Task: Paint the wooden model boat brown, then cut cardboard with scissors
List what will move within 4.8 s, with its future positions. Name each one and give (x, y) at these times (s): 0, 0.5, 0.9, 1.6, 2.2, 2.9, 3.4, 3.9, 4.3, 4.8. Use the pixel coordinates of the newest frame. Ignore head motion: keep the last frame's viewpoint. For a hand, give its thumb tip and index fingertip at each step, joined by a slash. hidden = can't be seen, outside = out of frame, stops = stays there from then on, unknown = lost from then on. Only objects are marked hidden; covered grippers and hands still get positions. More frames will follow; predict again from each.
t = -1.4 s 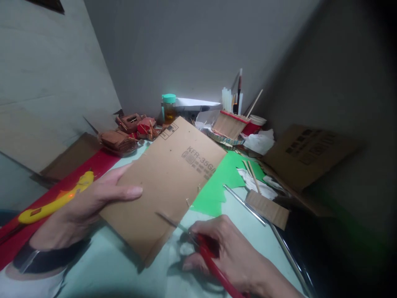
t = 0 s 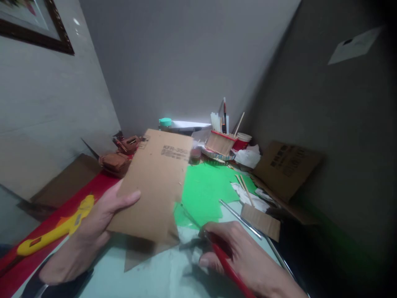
cardboard sheet printed KFR-35G: (155, 184) (164, 192) (170, 198) (164, 200) (159, 203) (154, 201) (151, 200) (158, 203) (156, 203) (154, 203)
red-handled scissors: (216, 247) (203, 239) (210, 237) (205, 231) (201, 238) (203, 239) (199, 236) (204, 239) (202, 236) (198, 230)
left hand: (148, 191)/(148, 176) (162, 199)/(153, 187) (171, 207)/(157, 190) unknown
right hand: (192, 262)/(220, 259) (183, 258)/(186, 237) (186, 241)/(186, 224) (190, 222)/(200, 234) (185, 237)/(195, 245) (186, 239)/(191, 243) (186, 229)/(194, 240) (185, 238)/(186, 222) (185, 230)/(179, 224) (180, 225)/(190, 234)

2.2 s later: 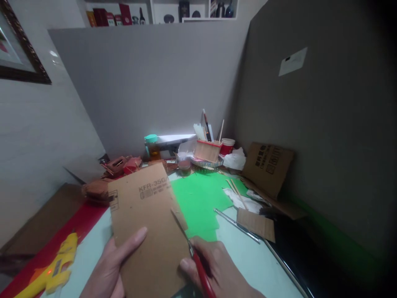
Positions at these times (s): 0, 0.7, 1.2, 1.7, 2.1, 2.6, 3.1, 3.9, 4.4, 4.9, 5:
cardboard sheet printed KFR-35G: (149, 228) (144, 227) (140, 227) (148, 229) (145, 229) (143, 230) (150, 232) (152, 235) (127, 231) (141, 257) (143, 260)
red-handled scissors: (196, 258) (198, 258) (194, 254) (198, 260) (196, 255) (192, 249) (195, 252) (195, 247) (203, 249) (212, 276) (213, 277)
right hand: (179, 262)/(191, 268) (179, 265)/(187, 267) (180, 252)/(190, 262) (177, 264)/(179, 244) (178, 254)/(172, 248) (173, 249)/(185, 257) (175, 250)/(173, 230) (173, 242)/(174, 253) (183, 253)/(186, 260) (183, 295)/(195, 282) (184, 295)/(194, 283)

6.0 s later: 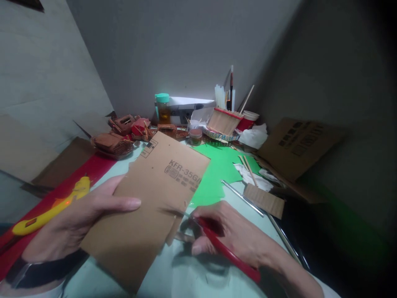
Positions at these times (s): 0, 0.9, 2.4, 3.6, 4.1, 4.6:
cardboard sheet printed KFR-35G: (149, 209) hidden (105, 166) (89, 155) (100, 167) (107, 176)
red-handled scissors: (212, 237) (207, 229) (229, 192) stops
right hand: (182, 253)/(208, 244) (185, 245)/(209, 238) (202, 196)/(193, 187) unknown

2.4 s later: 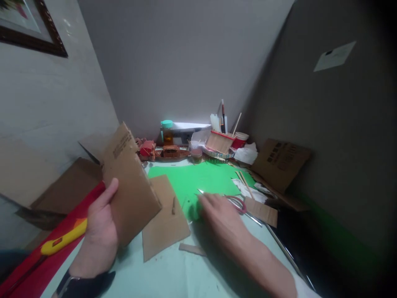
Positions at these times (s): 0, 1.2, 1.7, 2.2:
cardboard sheet printed KFR-35G: (129, 186) (119, 177) (125, 187) (126, 194)
left hand: (121, 184)/(128, 176) (135, 188)/(129, 176) (135, 200)/(134, 189) (131, 200)/(127, 189)

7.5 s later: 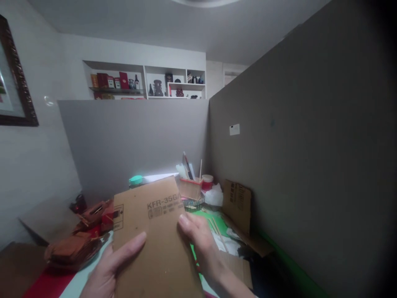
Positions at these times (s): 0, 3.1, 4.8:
cardboard sheet printed KFR-35G: (155, 244) hidden outside

